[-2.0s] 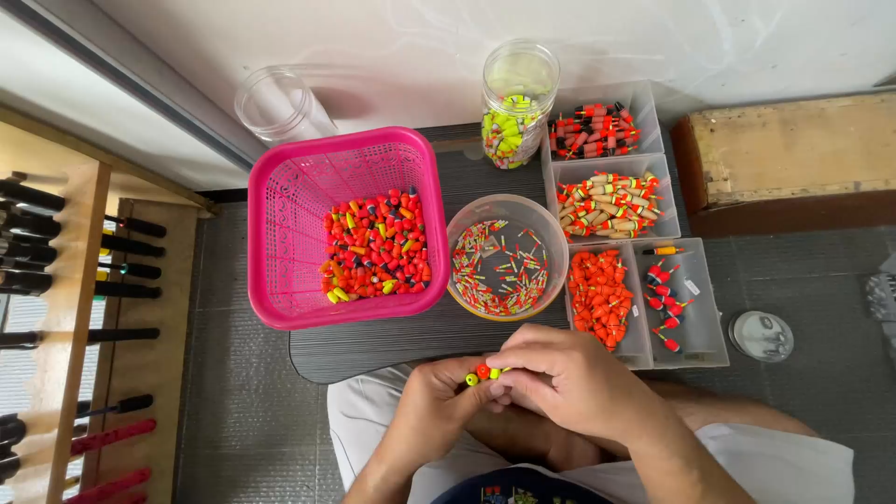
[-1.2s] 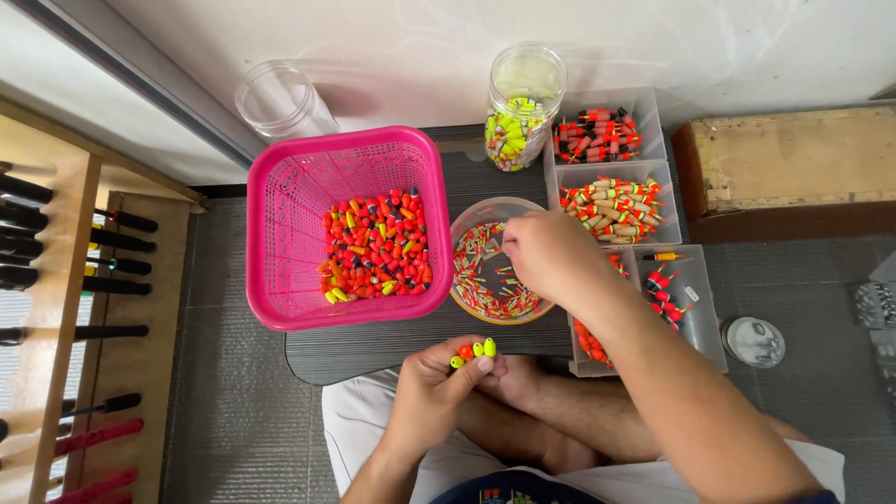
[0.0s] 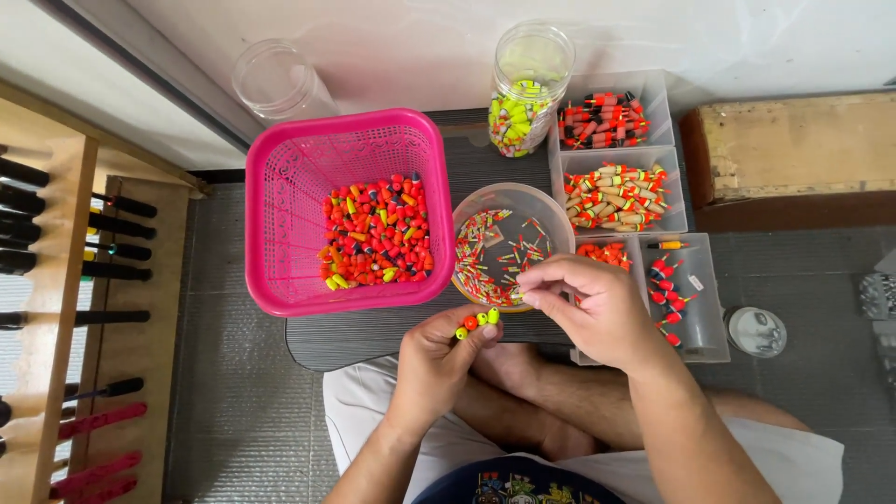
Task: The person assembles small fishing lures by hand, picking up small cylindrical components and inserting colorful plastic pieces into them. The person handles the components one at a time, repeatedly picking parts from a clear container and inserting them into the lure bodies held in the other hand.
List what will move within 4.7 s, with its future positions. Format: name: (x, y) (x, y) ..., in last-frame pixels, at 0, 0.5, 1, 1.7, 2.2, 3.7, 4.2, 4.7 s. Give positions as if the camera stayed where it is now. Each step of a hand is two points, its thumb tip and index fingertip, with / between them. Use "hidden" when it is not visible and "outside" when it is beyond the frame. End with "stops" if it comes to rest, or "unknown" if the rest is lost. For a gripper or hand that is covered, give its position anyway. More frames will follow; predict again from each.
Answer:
yellow and white float body: (493, 316) (502, 316) (511, 323) (504, 314) (510, 317) (532, 281) hidden hidden
yellow and white float body: (482, 319) (491, 318) (501, 326) (493, 317) (495, 319) (489, 294) (477, 314) (472, 317)
yellow and white float body: (461, 333) (470, 333) (483, 342) (473, 335) (475, 338) (468, 311) (455, 331) (451, 334)
orange-tipped tan float body: (470, 323) (479, 323) (493, 332) (483, 325) (486, 327) (477, 300) (465, 321) (461, 324)
thin striped float tip: (519, 291) (512, 308) (512, 307) (512, 306) (517, 307) hidden hidden hidden
left hand: (496, 328)/(500, 321) (502, 332)/(502, 314) (507, 338)/(514, 320) (497, 331)/(506, 313) (507, 332)/(514, 326) (501, 305)/(514, 294) (489, 325)/(496, 312) (483, 328)/(488, 315)
right hand: (526, 295)/(522, 282) (526, 301)/(518, 307) (531, 312)/(525, 326) (519, 297)/(520, 307) (524, 296)/(518, 307) (549, 271)/(545, 263) (569, 56)/(570, 27) (505, 222)/(507, 246)

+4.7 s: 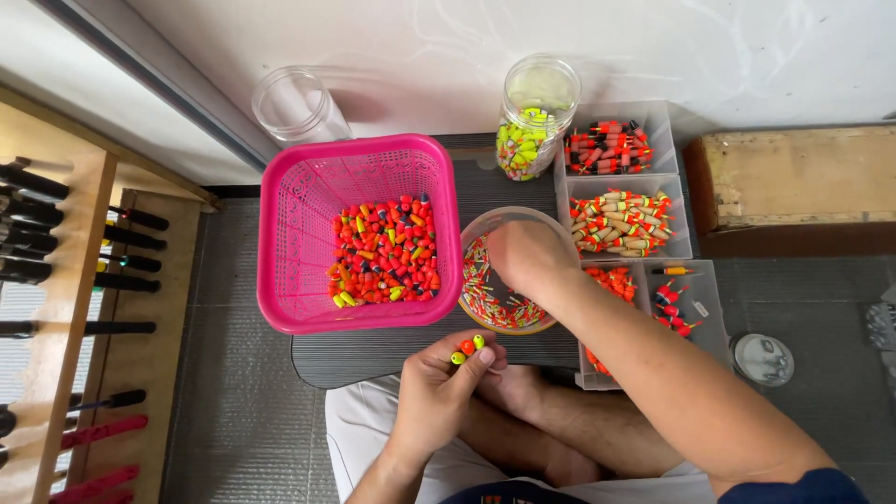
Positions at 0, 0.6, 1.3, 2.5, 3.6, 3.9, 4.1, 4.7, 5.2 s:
yellow and white float body: (479, 340) (491, 346) (502, 348) (508, 351) (508, 343) (514, 328) (525, 311) hidden hidden
yellow and white float body: (458, 357) (469, 361) (482, 364) (485, 362) (482, 354) (490, 340) (485, 330) (466, 361) (466, 360)
orange-tipped tan float body: (468, 347) (480, 352) (492, 354) (496, 352) (495, 345) (503, 331) (497, 322) (478, 351) (478, 352)
thin striped float tip: hidden (503, 297) (507, 345) (511, 341) (510, 332) (517, 316) hidden hidden hidden
left hand: (490, 352)/(495, 338) (501, 358)/(508, 347) (508, 362)/(517, 368) (516, 363)/(513, 381) (517, 356)/(525, 359) (526, 341)/(526, 361) (518, 332)/(532, 331) (498, 360)/(510, 349) (498, 357)/(507, 348)
right hand: (512, 245)/(513, 269) (514, 294)/(499, 291) (513, 339)/(505, 338) (525, 328)/(506, 316) (525, 330)/(516, 329) (523, 322)/(508, 308) (533, 295)/(521, 296) (571, 110)/(564, 103) (498, 267)/(490, 269)

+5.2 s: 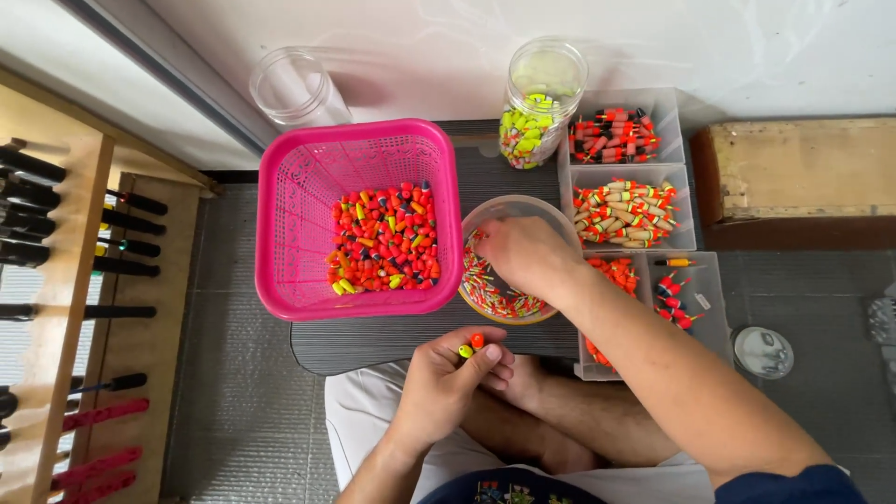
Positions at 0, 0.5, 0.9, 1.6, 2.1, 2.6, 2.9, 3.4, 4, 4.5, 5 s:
yellow and white float body: (465, 350) (469, 352) (474, 351) (492, 338) (496, 343) (494, 342) (484, 343) (488, 356) (495, 362) (497, 361) (506, 353)
orange-tipped tan float body: (477, 342) (480, 343) (487, 340) (503, 330) (508, 335) (507, 335) (500, 337) (504, 350) (508, 359) stops
thin striped float tip: hidden hidden (500, 254) (513, 323) (515, 327) (512, 329) (503, 327) (502, 340) (501, 357) (503, 353) (505, 348)
left hand: (497, 347)/(507, 338) (501, 349)/(511, 340) (507, 348)/(515, 339) (523, 339)/(527, 355) (525, 342)/(521, 363) (518, 346)/(515, 365) (516, 344)/(532, 354) (521, 361)/(509, 391) (517, 368)/(507, 396) (515, 367)/(513, 376) (528, 356)/(510, 380)
right hand: (499, 256)/(491, 259) (497, 257)/(495, 266) (519, 251)/(515, 259) (521, 312)/(514, 318) (519, 316)/(516, 323) (516, 322)/(514, 328) (533, 311)/(507, 305) (513, 337)/(507, 340) (512, 346)/(503, 348) (508, 343)/(502, 346) (515, 333)/(502, 337)

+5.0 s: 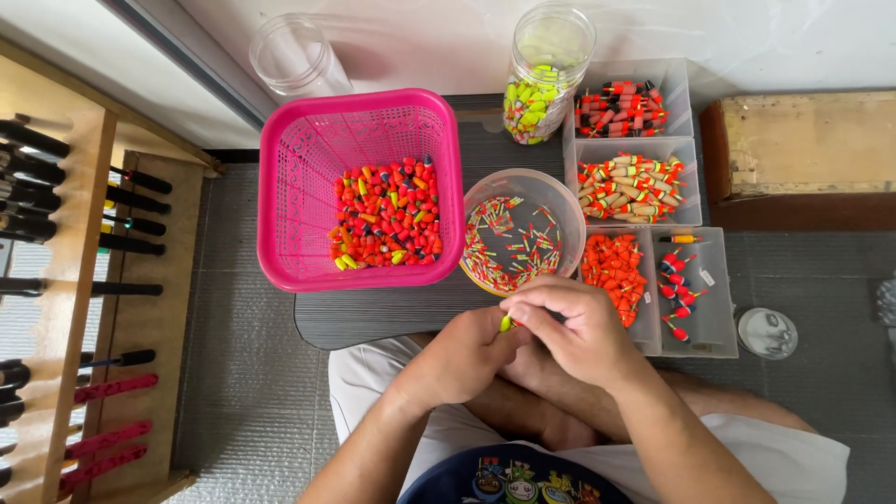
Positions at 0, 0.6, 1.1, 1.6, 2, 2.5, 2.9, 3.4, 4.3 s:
yellow and white float body: (505, 323) (502, 323) (595, 157) hidden hidden hidden hidden hidden hidden
orange-tipped tan float body: (512, 326) (516, 323) (504, 326) (467, 328) (467, 334) (462, 332) (457, 321) (470, 308) (488, 299)
thin striped float tip: hidden hidden hidden hidden hidden hidden (499, 225) (512, 241) (521, 241)
left hand: (528, 328)/(509, 352) (530, 335)/(510, 368) (517, 334)/(522, 351) (482, 334)/(490, 343) (482, 339)/(488, 348) (478, 338)/(486, 345) (474, 325)/(480, 331) (487, 313)/(496, 313) (503, 304)/(510, 308)
right hand: (515, 302)/(501, 307) (517, 306)/(504, 306) (619, 141)/(614, 137) (504, 196)/(503, 194) (500, 222)/(496, 237) (509, 204)/(510, 236) (502, 227)/(493, 225) (511, 250)/(505, 233) (538, 243)/(525, 238)

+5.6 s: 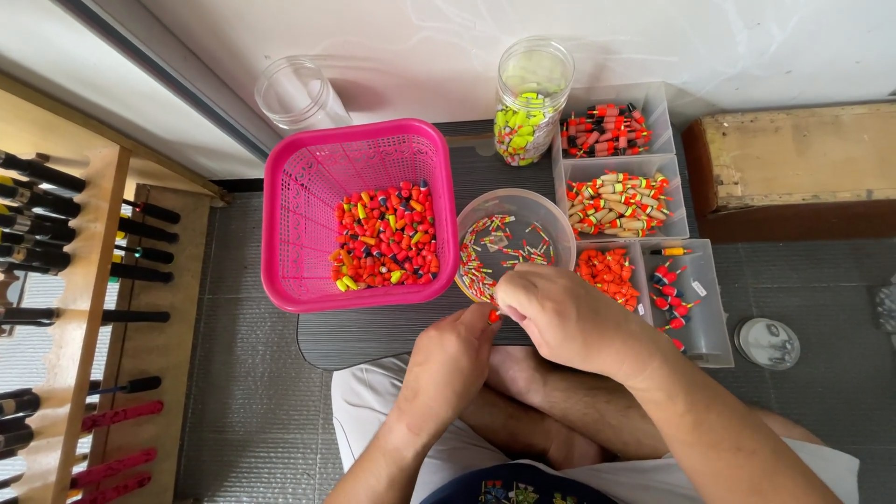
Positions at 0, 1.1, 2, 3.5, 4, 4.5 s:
orange-tipped tan float body: (494, 315) (471, 336) (473, 344) (473, 339) (479, 316) (478, 316)
left hand: (494, 327)/(489, 326) (484, 344)/(493, 348) (484, 352)/(493, 353) (487, 345)/(493, 350) (493, 322)/(494, 335) (491, 322)/(502, 322)
right hand: (532, 309)/(528, 315) (518, 246)/(512, 246) (503, 255)/(502, 250) (491, 240)/(487, 257) (497, 283)/(493, 285) (518, 235)/(509, 236)

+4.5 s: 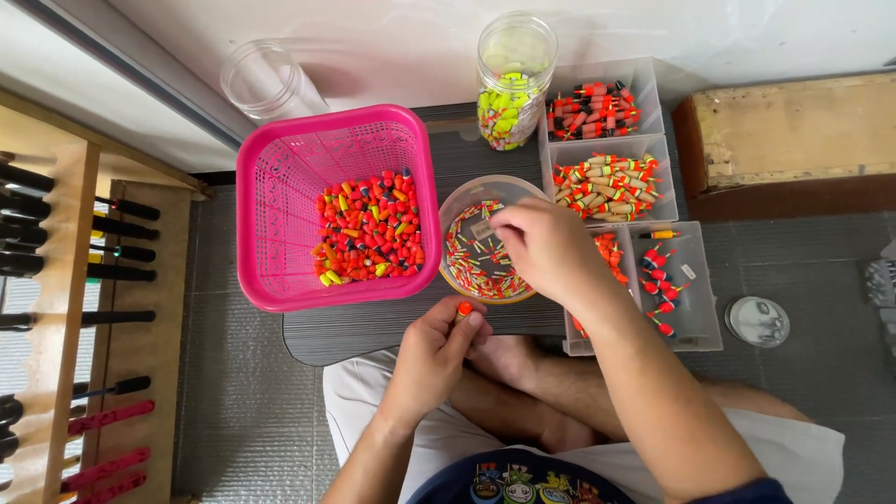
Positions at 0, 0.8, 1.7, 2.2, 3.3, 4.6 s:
thin striped float tip: hidden hidden hidden hidden (484, 263) (479, 315)
right hand: (502, 225)/(492, 226) (483, 223)/(479, 238) (496, 271)/(497, 249) (505, 219)/(493, 220) (490, 261)/(490, 257) (483, 310)/(480, 314)

